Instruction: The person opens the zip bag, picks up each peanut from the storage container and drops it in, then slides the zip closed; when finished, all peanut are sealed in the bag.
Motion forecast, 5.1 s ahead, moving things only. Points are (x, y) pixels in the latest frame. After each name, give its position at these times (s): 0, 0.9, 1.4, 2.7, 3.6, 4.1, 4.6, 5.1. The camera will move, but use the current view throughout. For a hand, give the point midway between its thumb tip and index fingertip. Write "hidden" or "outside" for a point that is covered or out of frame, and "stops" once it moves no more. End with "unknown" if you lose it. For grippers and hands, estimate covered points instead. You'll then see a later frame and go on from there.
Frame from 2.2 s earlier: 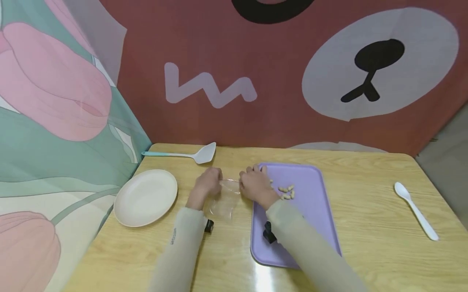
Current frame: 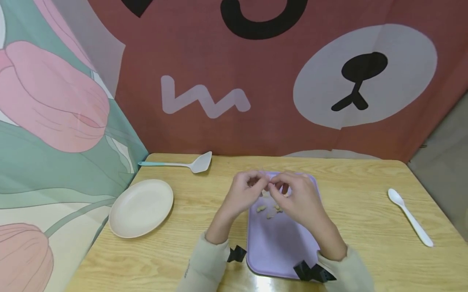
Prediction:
clear plastic zip bag: (266, 193) (263, 191) (266, 188) (270, 188) (270, 189) (270, 184) (266, 185) (267, 192)
left hand: (271, 182) (269, 185) (269, 187) (274, 186) (268, 190) (260, 189) (264, 186) (278, 191)
right hand: (272, 186) (267, 188) (269, 189) (272, 187) (277, 190) (290, 184) (276, 190) (274, 193)

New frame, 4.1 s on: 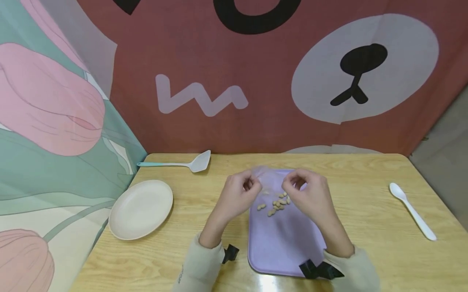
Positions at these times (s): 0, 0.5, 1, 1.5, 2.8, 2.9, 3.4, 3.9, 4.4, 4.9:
clear plastic zip bag: (268, 183) (264, 184) (265, 191) (266, 191) (264, 190) (264, 190) (264, 190) (262, 185) (257, 182) (255, 182)
left hand: (259, 188) (263, 185) (277, 190) (278, 188) (273, 186) (274, 188) (272, 189) (268, 184) (262, 180) (259, 178)
right hand: (289, 183) (275, 188) (273, 192) (277, 191) (273, 194) (274, 196) (272, 192) (279, 184) (289, 184) (290, 195)

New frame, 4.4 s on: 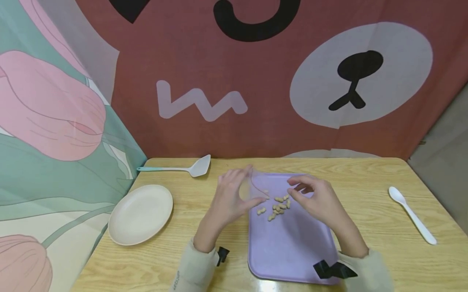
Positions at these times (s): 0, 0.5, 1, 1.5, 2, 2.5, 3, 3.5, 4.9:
clear plastic zip bag: (257, 187) (256, 186) (256, 185) (256, 185) (256, 186) (258, 191) (259, 196) stops
peanut in shell: (288, 204) (288, 204) (288, 204) (288, 204) (289, 204) (288, 192) (284, 186) (272, 185) (261, 192)
left hand: (262, 184) (259, 182) (261, 183) (261, 183) (261, 185) (263, 188) (265, 194) stops
right hand: (289, 188) (290, 199) (288, 205) (291, 206) (290, 205) (289, 194) (282, 190) (274, 188) (266, 192)

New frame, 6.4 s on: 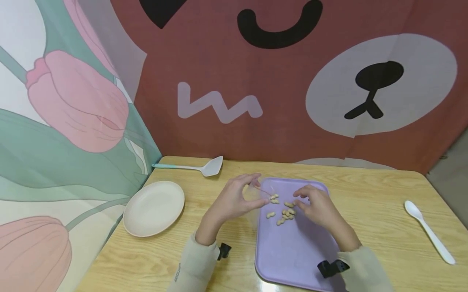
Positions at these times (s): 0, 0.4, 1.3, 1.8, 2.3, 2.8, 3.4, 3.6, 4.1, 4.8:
clear plastic zip bag: (260, 193) (260, 192) (260, 193) (265, 196) (267, 197) (270, 201) stops
peanut in shell: (296, 203) (296, 203) (295, 202) (297, 201) (295, 193) (293, 188) (282, 189) (281, 190) (277, 193) hidden
left hand: (267, 188) (267, 189) (268, 190) (273, 192) (276, 192) (278, 196) (285, 197) (286, 197) (288, 199) (283, 197)
right hand: (297, 200) (296, 202) (294, 206) (298, 204) (295, 196) (293, 190) (281, 192) (279, 193) (277, 195) (287, 193)

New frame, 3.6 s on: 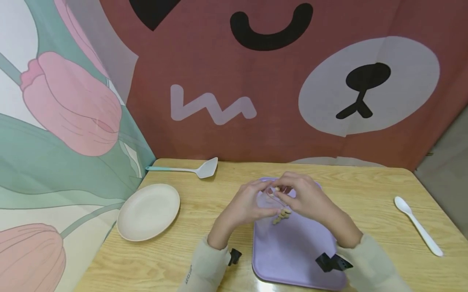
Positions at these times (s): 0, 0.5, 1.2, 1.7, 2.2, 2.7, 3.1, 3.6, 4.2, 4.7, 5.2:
peanut in shell: (285, 202) (285, 202) (285, 202) (285, 202) (285, 202) (285, 202) (284, 200) (285, 199) (286, 192) (285, 184) (274, 183)
left hand: (281, 197) (284, 198) (278, 197) (278, 196) (274, 194) stops
right hand: (274, 193) (273, 195) (282, 192) (291, 186) (288, 192) (284, 200) (284, 202) (285, 202) (285, 195) (286, 188) (275, 186)

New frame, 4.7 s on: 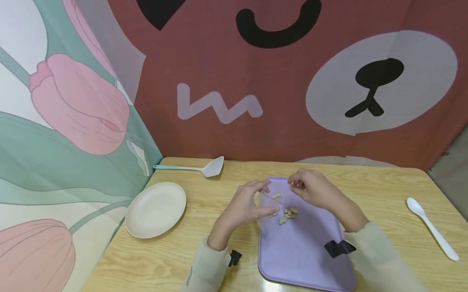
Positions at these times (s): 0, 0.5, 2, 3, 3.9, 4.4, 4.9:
peanut in shell: (291, 183) (280, 183) hidden hidden hidden hidden hidden
peanut in shell: (294, 210) (294, 210) (294, 210) (294, 210) (290, 210) (292, 204) (296, 194)
right hand: (292, 188) (281, 186) (294, 186) (296, 207) (292, 212) (293, 206) (297, 196)

